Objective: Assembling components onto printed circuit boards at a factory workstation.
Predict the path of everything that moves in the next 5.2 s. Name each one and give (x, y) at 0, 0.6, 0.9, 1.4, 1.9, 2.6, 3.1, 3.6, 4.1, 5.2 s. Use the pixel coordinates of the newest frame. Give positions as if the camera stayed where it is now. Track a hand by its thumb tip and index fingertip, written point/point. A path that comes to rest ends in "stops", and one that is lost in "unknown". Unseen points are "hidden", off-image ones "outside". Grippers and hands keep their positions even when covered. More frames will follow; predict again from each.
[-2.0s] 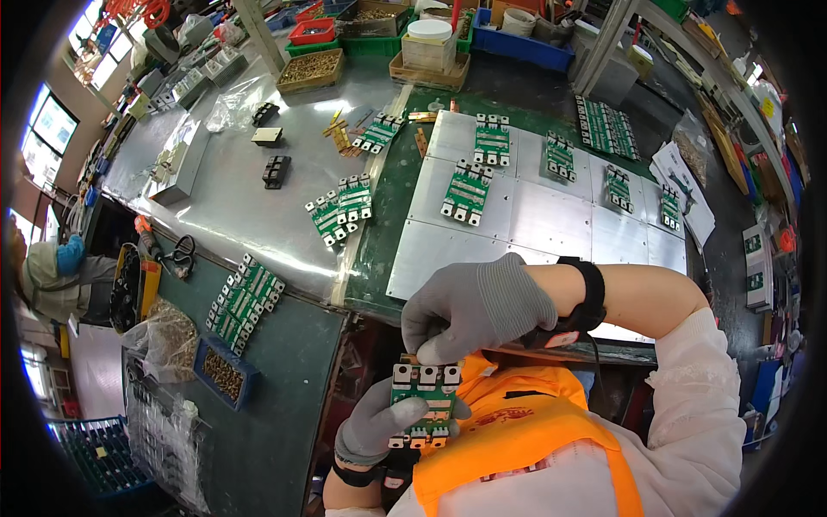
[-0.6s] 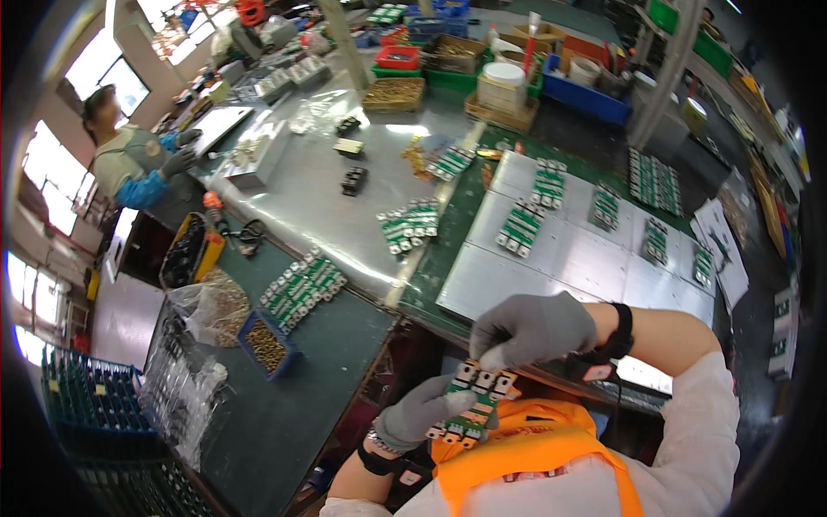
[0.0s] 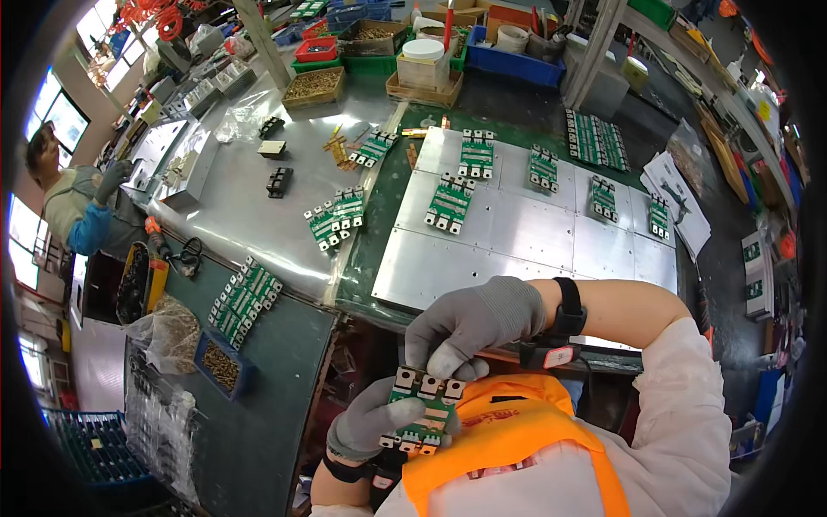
green circuit board module: (421, 411) (433, 408) (432, 406) (408, 398) (426, 409) (441, 402) (368, 342) (356, 335) (319, 332) (347, 339)
copper strip: (412, 156) (412, 156) (412, 156) (412, 156) (412, 156) (412, 156) (412, 156) (392, 213) (362, 304) (396, 318)
left hand: (415, 405)/(444, 393) (433, 404)/(455, 391) (429, 398)/(455, 386) (394, 393)/(438, 378) (416, 402)/(453, 382) (438, 394)/(463, 382) (326, 335)/(380, 318) (328, 330)/(359, 315) (322, 346)/(289, 298) (348, 346)/(312, 304)
right hand: (436, 372)/(429, 376) (446, 368)/(431, 370) (459, 371)/(429, 368) (461, 364)/(422, 351) (472, 372)/(436, 364) (446, 356)/(445, 359) (426, 156)/(424, 141) (399, 172)/(400, 165) (371, 307)/(367, 305) (405, 325)/(402, 325)

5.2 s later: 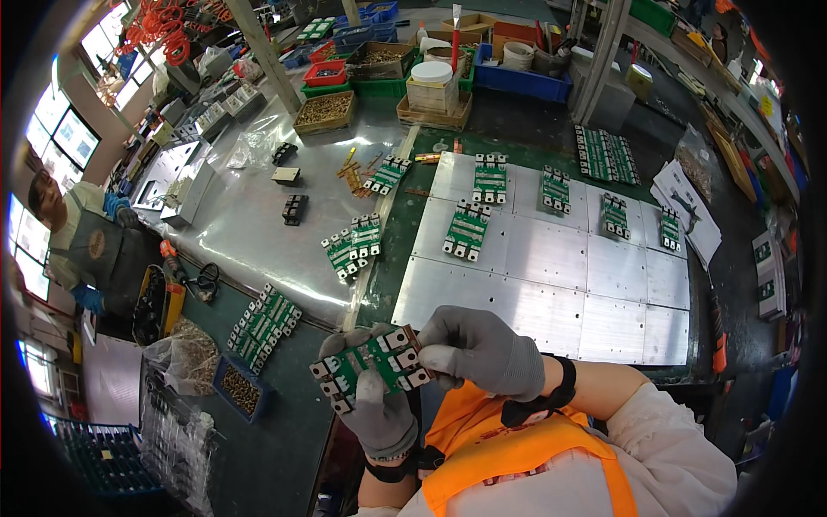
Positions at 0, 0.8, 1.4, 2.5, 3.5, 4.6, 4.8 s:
green circuit board module: (370, 368) (374, 381) (390, 393) (396, 391) (394, 395) (560, 240) (554, 243)
copper strip: (417, 349) (426, 367) hidden hidden hidden hidden hidden
left hand: (371, 375)/(334, 335) (373, 385)/(337, 340) (396, 394)/(358, 347) (398, 393)/(363, 345) (396, 398)/(360, 352) (369, 298)/(339, 280) (346, 269)/(316, 260)
right hand: (426, 354)/(423, 353) (433, 365)/(423, 363) (451, 365)/(436, 363) (456, 384)/(439, 369) (453, 410)/(428, 363) (570, 262)/(559, 256) (577, 279)/(576, 257)

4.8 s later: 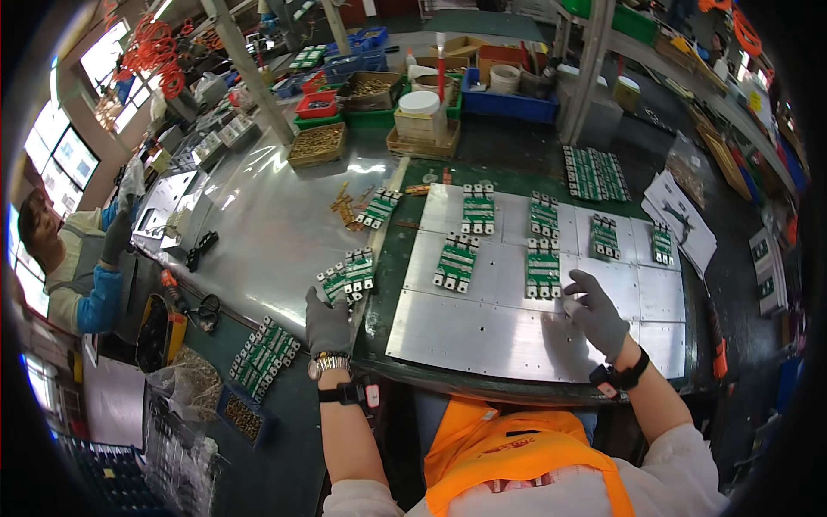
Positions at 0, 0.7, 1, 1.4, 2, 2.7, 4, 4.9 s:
green circuit board module: (336, 283) (410, 373) (422, 417) (446, 439) (439, 429) (418, 397) (336, 387) (306, 404)
left hand: (342, 301)/(313, 292) (408, 397)/(390, 353) (429, 414)/(438, 382) (452, 435)/(453, 405) (446, 425)/(449, 400) (435, 401)/(419, 375) (347, 405)/(338, 366) (315, 404)/(292, 375)
right hand: (568, 302)/(567, 280) (421, 353)/(403, 322) (425, 392)/(405, 364) (425, 426)/(406, 405) (433, 419)/(403, 380) (443, 445)/(429, 422) (411, 226)/(411, 215) (362, 379)/(362, 370)

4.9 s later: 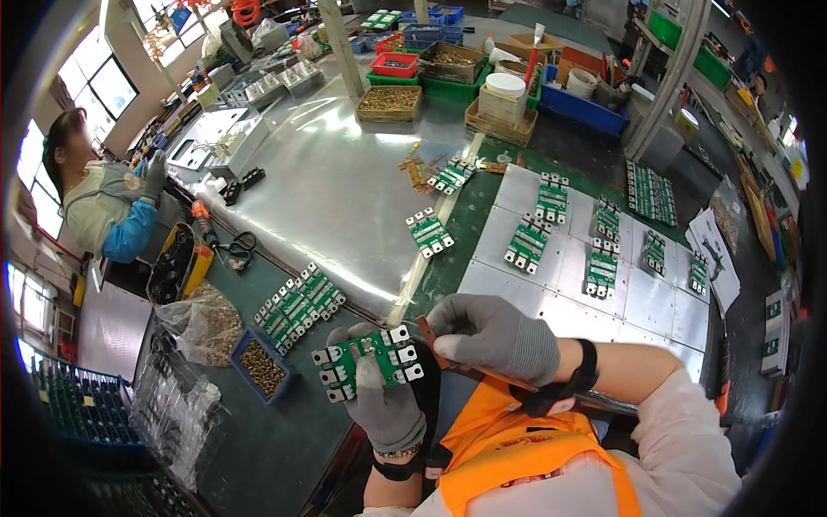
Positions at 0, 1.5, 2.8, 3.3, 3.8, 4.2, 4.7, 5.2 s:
green circuit board module: (368, 363) (422, 368) (434, 367) (414, 404) (423, 397) (422, 393) (423, 391) (420, 356)
copper strip: (432, 341) hidden hidden (467, 408) (474, 401) (470, 397) hidden hidden
left hand: (370, 365)/(345, 329) (428, 363)/(399, 332) (437, 365)/(419, 326) (418, 406)/(399, 357) (427, 398)/(408, 348) (426, 397)/(409, 345) (427, 395)/(408, 341) (419, 372)/(410, 325)
right hand: (435, 343)/(430, 334) (478, 365)/(473, 352) (482, 380)/(474, 358) (481, 395)/(461, 385) (487, 388)/(466, 377) (481, 405)/(467, 384) (483, 406)/(471, 357) (550, 204)/(541, 199)

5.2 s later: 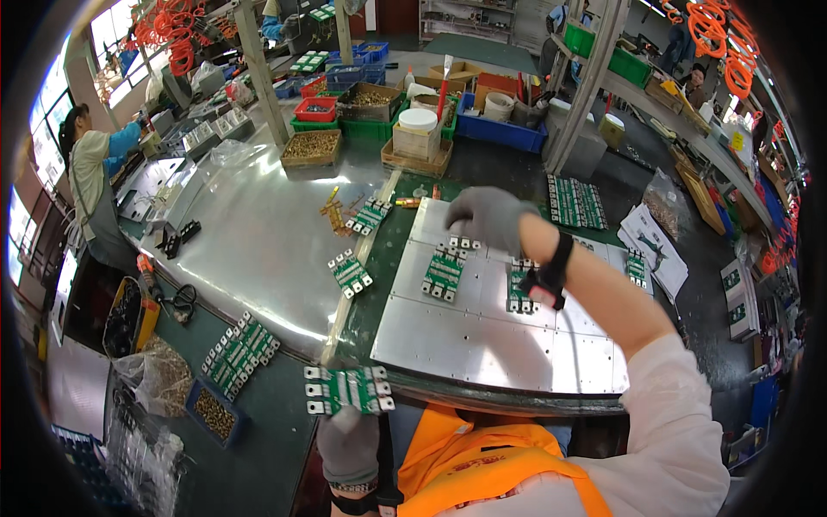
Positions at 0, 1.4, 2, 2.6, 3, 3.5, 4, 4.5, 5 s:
green circuit board module: (349, 390) (423, 392) (496, 419) (508, 427) (502, 428) (508, 435) stops
copper strip: hidden (422, 235) (479, 380) (490, 390) (491, 393) hidden hidden hidden hidden
left hand: (348, 405)/(336, 363) (405, 391)/(419, 377) (473, 408)/(484, 397) (487, 415)/(492, 401) (476, 416)/(488, 407) (479, 422)/(488, 412) (489, 423)/(495, 418) stops
right hand: (460, 231)/(452, 228) (438, 235)/(431, 232) (499, 378)/(490, 373) (506, 390)/(498, 382) (508, 392)/(500, 387) (507, 400)/(498, 396) (512, 402)/(499, 402) (517, 404)/(504, 406) (527, 408)/(502, 406)

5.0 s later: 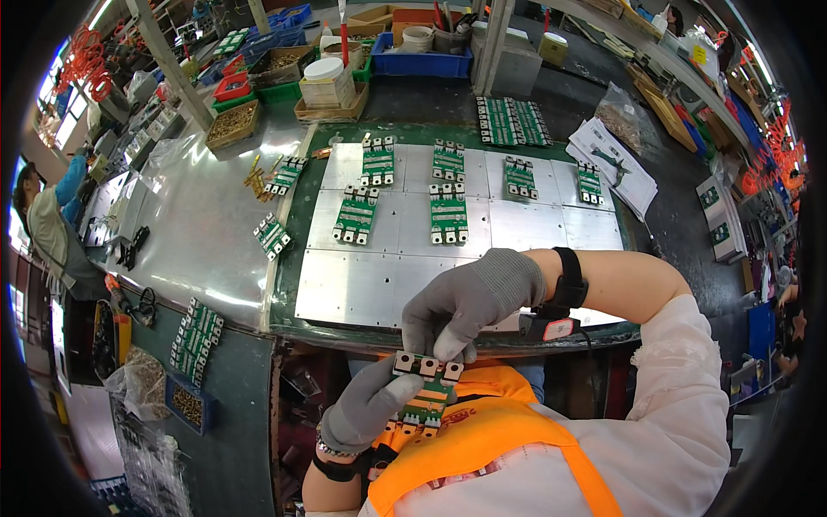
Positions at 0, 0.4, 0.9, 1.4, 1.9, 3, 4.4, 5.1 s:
green circuit board module: (423, 393) (423, 397) (426, 396) (389, 377) (463, 347) (534, 230) stops
green circuit board module: (271, 235) (271, 235) (271, 235) (271, 235) (271, 235) (275, 233) (379, 339) (366, 370)
left hand: (412, 379)/(428, 367) (412, 381)/(428, 372) (415, 380)/(431, 371) (367, 355)/(412, 343) (395, 329)/(426, 325) (286, 242)/(263, 236) (393, 405)/(351, 371) (326, 403)/(352, 342)
right hand: (445, 358)/(421, 357) (445, 361)/(420, 358) (430, 350)/(419, 356) (406, 315)/(400, 322) (464, 315)/(456, 314) (540, 198)/(531, 196) (348, 304)/(334, 296) (333, 346)/(317, 334)

